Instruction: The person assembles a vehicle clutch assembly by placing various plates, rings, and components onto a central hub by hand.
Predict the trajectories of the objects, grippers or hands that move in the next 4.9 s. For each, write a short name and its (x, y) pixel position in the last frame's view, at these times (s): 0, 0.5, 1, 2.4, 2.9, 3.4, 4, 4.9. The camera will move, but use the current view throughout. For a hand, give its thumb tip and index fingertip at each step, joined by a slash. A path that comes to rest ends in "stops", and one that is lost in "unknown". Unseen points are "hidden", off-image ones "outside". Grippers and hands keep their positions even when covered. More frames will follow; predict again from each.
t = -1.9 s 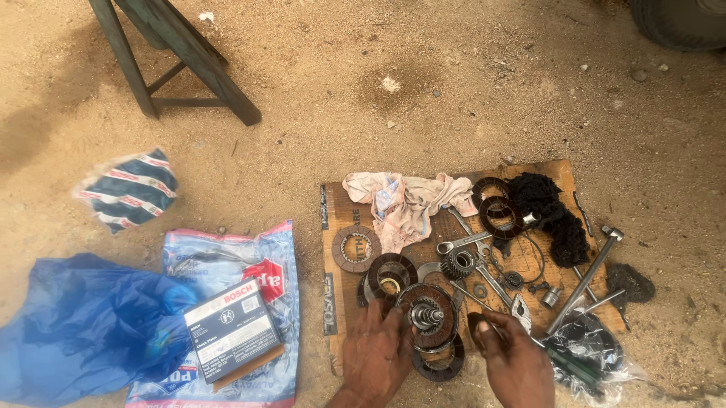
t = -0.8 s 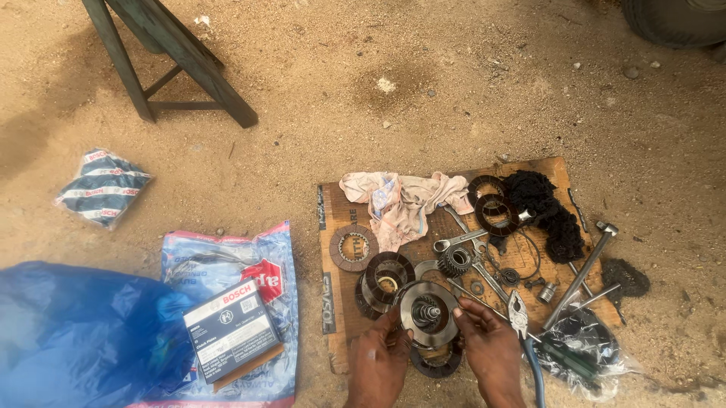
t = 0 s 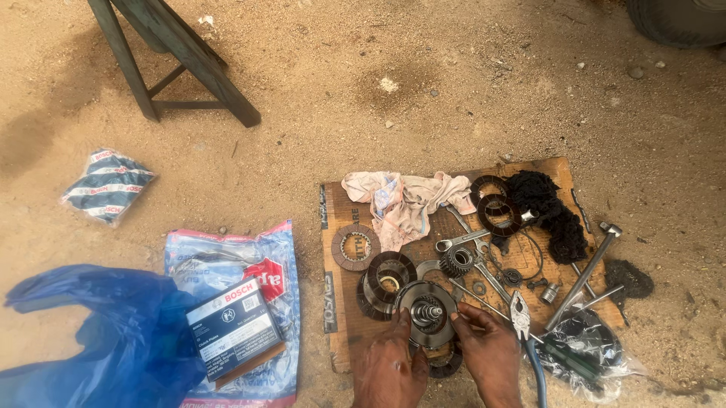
brown toothed friction plate: hidden (354, 246) (354, 246) (459, 284) (432, 315) (428, 314) stops
brown toothed friction plate: (356, 247) (356, 247) (356, 247) (395, 268) (343, 258) stops
left hand: (414, 355)/(396, 314) (420, 361)/(396, 315) (410, 344)/(396, 318) (383, 270)/(384, 267) (340, 265)/(315, 245) (405, 322)/(396, 304) (393, 319)/(397, 295) (399, 324)/(386, 297)
right hand: (456, 320)/(461, 313) (446, 323)/(454, 311) (451, 321)/(455, 312) (476, 284)/(474, 271) (451, 312)/(456, 301) (454, 314)/(453, 301) (455, 325)/(454, 329) (442, 330)/(449, 312)

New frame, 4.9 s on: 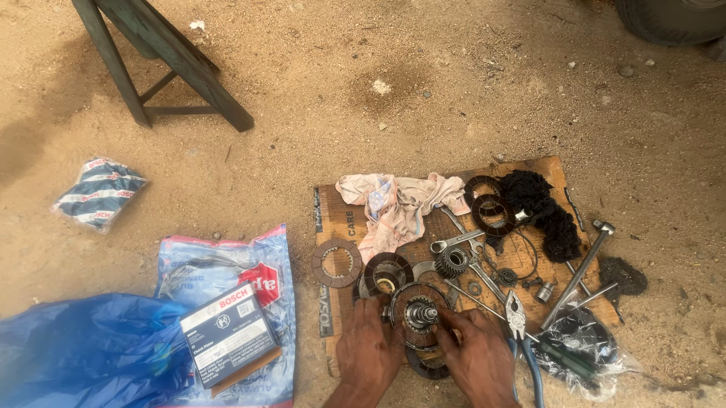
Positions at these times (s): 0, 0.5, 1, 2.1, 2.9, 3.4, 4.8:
brown toothed friction plate: (420, 316) (420, 315) (419, 317) (429, 293) stops
dark grey toothed friction plate: (388, 275) (388, 275) (389, 277) (346, 266) (338, 270) (333, 272) (333, 272)
dark grey toothed friction plate: hidden hidden hidden (375, 298) (375, 298) (379, 300) (361, 330)
smooth steel clutch plate: hidden hidden hidden (379, 291) (379, 291) (381, 297) (469, 330)
clutch hub with central shaft: (420, 315) (421, 314) (421, 316) (423, 310) (419, 309) (428, 295) (427, 290)
left hand: (395, 328)/(382, 301) (398, 316)/(381, 300) (389, 300)/(371, 295) (341, 258)/(340, 239) (361, 258)/(354, 254) (367, 287)/(357, 272) (359, 311)/(355, 301)
right hand: (439, 334)/(445, 315) (436, 337)/(442, 320) (435, 338)/(441, 322) (444, 330)/(451, 316) (454, 333)/(458, 316) (444, 338)/(453, 316) (492, 331)/(488, 324)

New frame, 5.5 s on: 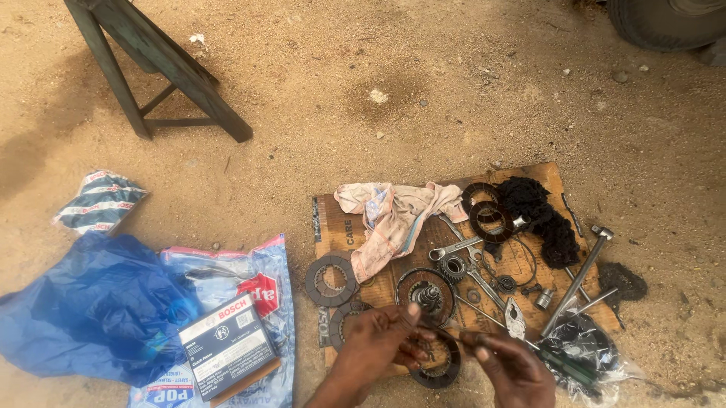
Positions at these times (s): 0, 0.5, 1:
smooth steel clutch plate: (440, 330) (443, 325) (448, 304)
left hand: (414, 312)/(424, 322) (412, 319)/(418, 309) (413, 311)/(414, 300)
right hand: (483, 351)/(480, 349) (483, 348)/(485, 319) (471, 325)/(475, 314)

